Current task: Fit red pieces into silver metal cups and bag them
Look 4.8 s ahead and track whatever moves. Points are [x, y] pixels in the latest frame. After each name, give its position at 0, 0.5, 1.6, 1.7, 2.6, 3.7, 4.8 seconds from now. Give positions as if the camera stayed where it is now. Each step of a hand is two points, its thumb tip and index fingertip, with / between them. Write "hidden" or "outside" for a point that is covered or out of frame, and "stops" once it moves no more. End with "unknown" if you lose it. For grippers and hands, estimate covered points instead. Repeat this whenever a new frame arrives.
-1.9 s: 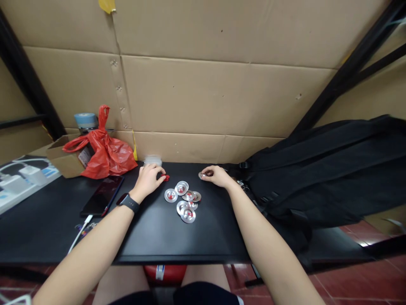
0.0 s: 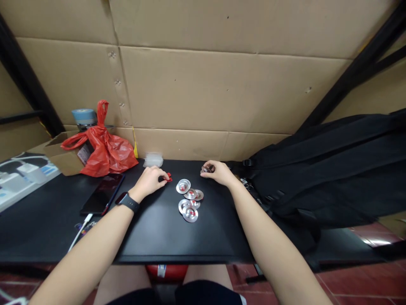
silver metal cup: [183, 186] [183, 186] [182, 181] [187, 176] [205, 173] hidden hidden
silver metal cup: hidden hidden [183, 185] [183, 185] [183, 185] [201, 168] [208, 172]
small red piece: [184, 188] [184, 188] [178, 181] [173, 173] [167, 177] hidden hidden
small red piece: hidden hidden [182, 185] [182, 185] [182, 185] [166, 172] hidden
left hand: [166, 181]/[169, 182] [167, 180]/[169, 176] [176, 179]/[177, 181] [170, 173]/[170, 174] [170, 180]/[171, 178] [164, 170]/[163, 172] [171, 176]/[172, 177]
right hand: [202, 175]/[204, 169] [205, 177]/[203, 172] [183, 183]/[182, 185] [186, 179]/[185, 180] [207, 168]/[206, 169] [198, 173]/[195, 164] [189, 192]/[188, 192]

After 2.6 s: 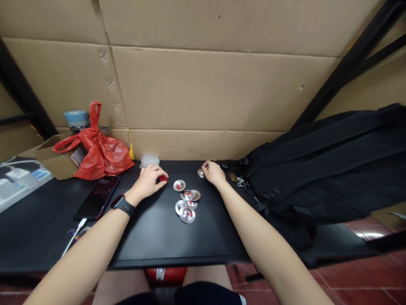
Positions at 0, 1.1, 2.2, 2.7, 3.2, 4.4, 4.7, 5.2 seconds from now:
silver metal cup: [180, 185] [197, 168] [204, 172] [204, 172] [204, 172] hidden hidden hidden
silver metal cup: [187, 195] [187, 195] [186, 193] [179, 175] [174, 174] [203, 172] [203, 171] hidden
silver metal cup: [195, 195] [195, 195] [195, 195] [195, 195] [195, 195] [195, 195] [195, 195] [185, 191]
small red piece: [179, 186] [162, 173] hidden hidden hidden hidden hidden hidden
small red piece: [190, 197] [190, 197] hidden [180, 178] [179, 176] [161, 175] [162, 175] hidden
left hand: [167, 181]/[167, 179] [160, 172]/[159, 173] [168, 177]/[168, 178] [175, 180]/[176, 176] [174, 178]/[174, 177] [160, 177]/[159, 176] [160, 176]/[159, 176] [167, 174]/[166, 177]
right hand: [204, 167]/[203, 169] [195, 174]/[192, 164] [186, 192]/[184, 193] [180, 173]/[181, 174] [173, 181]/[177, 177] [202, 176]/[202, 172] [200, 177]/[197, 171] [192, 189]/[190, 190]

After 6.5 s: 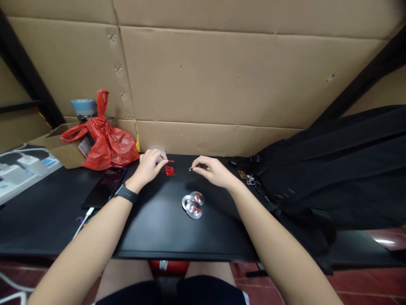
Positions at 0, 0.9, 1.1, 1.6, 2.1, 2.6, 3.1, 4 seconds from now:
silver metal cup: [193, 169] [209, 168] [209, 169] [212, 168] [212, 168] [212, 168] hidden hidden
silver metal cup: [193, 211] [193, 211] [193, 211] [194, 210] [186, 185] [186, 167] [189, 163] [212, 168]
small red piece: [171, 161] [169, 169] [169, 169] hidden hidden hidden hidden hidden
small red piece: [197, 211] [197, 211] [197, 211] [196, 209] [190, 188] [184, 168] [180, 165] [167, 168]
left hand: [168, 161]/[166, 162] [166, 171]/[165, 169] [165, 171]/[165, 170] [168, 168]/[167, 170] [173, 170]/[173, 172] [184, 171]/[184, 167] [176, 167]/[176, 164] [162, 168]/[167, 166]
right hand: [193, 170]/[193, 171] [216, 162]/[211, 162] [211, 162]/[208, 162] [199, 215]/[189, 198] [190, 181]/[190, 186] [186, 166]/[186, 168] [191, 165]/[193, 159] [208, 171]/[208, 168]

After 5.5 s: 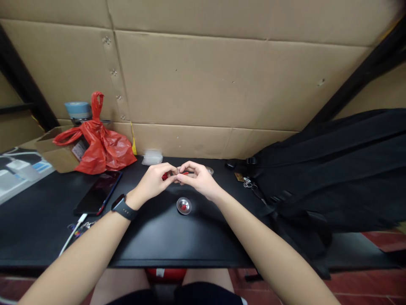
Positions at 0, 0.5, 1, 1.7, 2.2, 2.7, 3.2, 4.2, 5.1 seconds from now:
silver metal cup: [179, 171] [206, 165] [207, 170] [207, 172] [207, 172] [207, 172] hidden hidden hidden
silver metal cup: [184, 206] [184, 206] [184, 206] [185, 216] [184, 215] [179, 177] [200, 162] [207, 169] [205, 171]
small red piece: [183, 174] [164, 172] [164, 173] hidden hidden hidden hidden hidden hidden
small red piece: [184, 208] [184, 208] [184, 208] [185, 218] [184, 214] [178, 178] [163, 171] hidden hidden
left hand: [178, 177]/[178, 179] [162, 173]/[162, 174] [161, 174]/[163, 174] [158, 166]/[161, 165] [165, 169]/[168, 166] [179, 176]/[177, 179] [163, 168]/[161, 171] [161, 182]/[167, 167] [163, 181]/[169, 171]
right hand: [177, 177]/[181, 174] [200, 167]/[205, 162] [205, 174]/[206, 170] [182, 218]/[175, 210] [182, 213]/[183, 211] [178, 173]/[182, 180] [194, 167]/[201, 161] [205, 176]/[203, 168] [206, 178]/[202, 167]

